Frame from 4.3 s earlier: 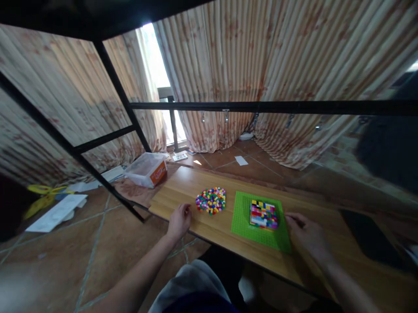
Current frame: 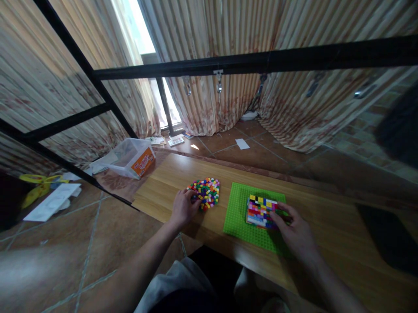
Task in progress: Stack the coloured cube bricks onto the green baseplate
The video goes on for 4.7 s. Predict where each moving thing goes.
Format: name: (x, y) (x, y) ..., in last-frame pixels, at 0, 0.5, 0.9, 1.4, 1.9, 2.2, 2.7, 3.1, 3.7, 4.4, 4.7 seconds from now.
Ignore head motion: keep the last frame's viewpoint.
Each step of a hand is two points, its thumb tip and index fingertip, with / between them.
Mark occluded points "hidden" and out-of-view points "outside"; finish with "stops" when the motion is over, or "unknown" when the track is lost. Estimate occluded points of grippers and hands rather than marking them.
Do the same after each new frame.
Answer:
small dark green cube brick: hidden hidden (217, 210) (220, 202) (219, 195) (232, 201) (259, 215) hidden hidden hidden hidden
left hand: (199, 200)/(198, 196) (198, 198)/(202, 196) (216, 210)/(220, 215) (218, 203)/(222, 208) (216, 202)/(220, 210) (217, 202)/(222, 203) (257, 216)/(264, 222) (257, 218)/(266, 211) (257, 218)/(263, 209) (258, 220)/(263, 208) (257, 221)/(262, 208)

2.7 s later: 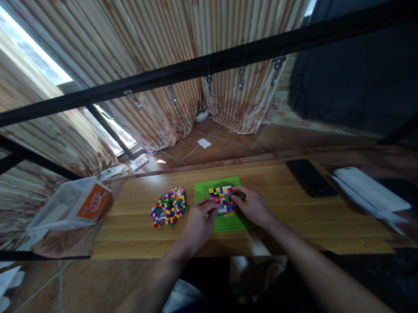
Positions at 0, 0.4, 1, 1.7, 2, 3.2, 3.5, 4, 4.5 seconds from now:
small pink cube brick: hidden hidden hidden hidden hidden (213, 208) (217, 202) (220, 202) (222, 202)
left hand: (216, 209)/(223, 211) (220, 209)/(225, 200) (221, 209)/(223, 199) (221, 211)/(222, 198) (219, 213)/(220, 199) (211, 213)/(216, 211) (216, 212)/(219, 209) (218, 212)/(221, 206) (220, 210)/(222, 211)
right hand: (232, 196)/(229, 191) (233, 197)/(229, 192) (228, 199)/(231, 184) (225, 204)/(232, 184) (225, 203)/(232, 185) (231, 195)/(233, 186) stops

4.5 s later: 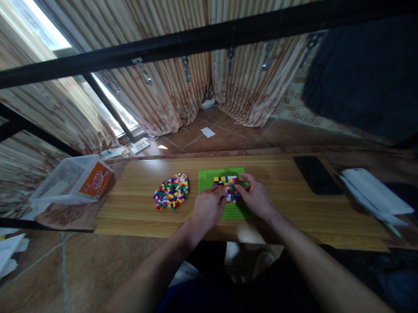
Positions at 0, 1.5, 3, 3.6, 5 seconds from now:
left hand: (224, 198)/(225, 199) (220, 199)/(223, 190) (218, 196)/(220, 198) (217, 195)/(219, 193) (198, 200)/(203, 196)
right hand: (236, 185)/(236, 175) (226, 193)/(235, 175) (233, 185)/(234, 176) (232, 186)/(233, 176) (223, 187)/(230, 174)

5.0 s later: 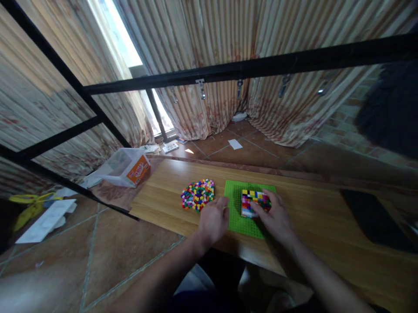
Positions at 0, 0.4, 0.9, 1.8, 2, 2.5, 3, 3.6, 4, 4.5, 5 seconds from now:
small red cube brick: hidden hidden (211, 204) (251, 204) (251, 205) (251, 205) hidden hidden hidden hidden hidden
left hand: (225, 209)/(230, 205) (198, 200)/(203, 196) (214, 204)/(218, 204) (247, 211)/(248, 213) (249, 211)/(249, 211) (246, 210)/(250, 208) (245, 211)/(252, 208) (204, 199)/(207, 197) (204, 196)/(208, 195) (240, 207)/(244, 208) (247, 207)/(249, 208)
right hand: (253, 202)/(261, 191) (252, 203)/(257, 192) (260, 198)/(260, 193) (263, 197)/(261, 192) (260, 200)/(260, 191) (253, 207)/(259, 191) (252, 206)/(259, 192) (255, 204)/(261, 193) (256, 203)/(260, 194) (259, 203)/(260, 193) (260, 203)/(261, 192)

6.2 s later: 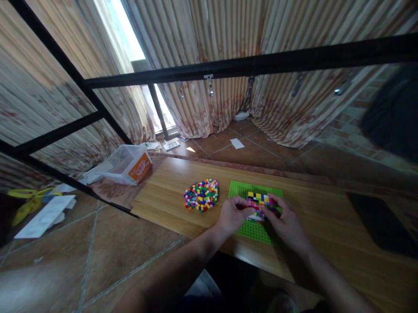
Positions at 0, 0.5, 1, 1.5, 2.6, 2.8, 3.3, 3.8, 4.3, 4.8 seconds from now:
small yellow cube brick: hidden hidden hidden hidden (244, 214) (245, 213) hidden hidden hidden (254, 213)
left hand: (254, 210)/(250, 210) (203, 201)/(198, 196) (199, 198)/(201, 198) (199, 196)/(202, 195) (247, 212)/(255, 206) (247, 211)/(255, 205) (249, 210)/(256, 203) (248, 211)/(257, 202) (248, 213)/(257, 204) (197, 215)/(201, 213)

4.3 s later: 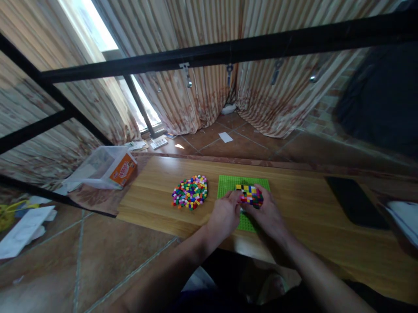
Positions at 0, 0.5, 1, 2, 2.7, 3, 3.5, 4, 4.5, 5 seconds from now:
left hand: (236, 206)/(245, 196) (187, 214)/(191, 211) (177, 212)/(179, 209) (230, 202)/(236, 204) (235, 201)/(239, 203) (235, 202)/(240, 202) (236, 199)/(238, 198) (238, 201)/(238, 199) (189, 206)/(194, 203) (179, 206)/(178, 204)

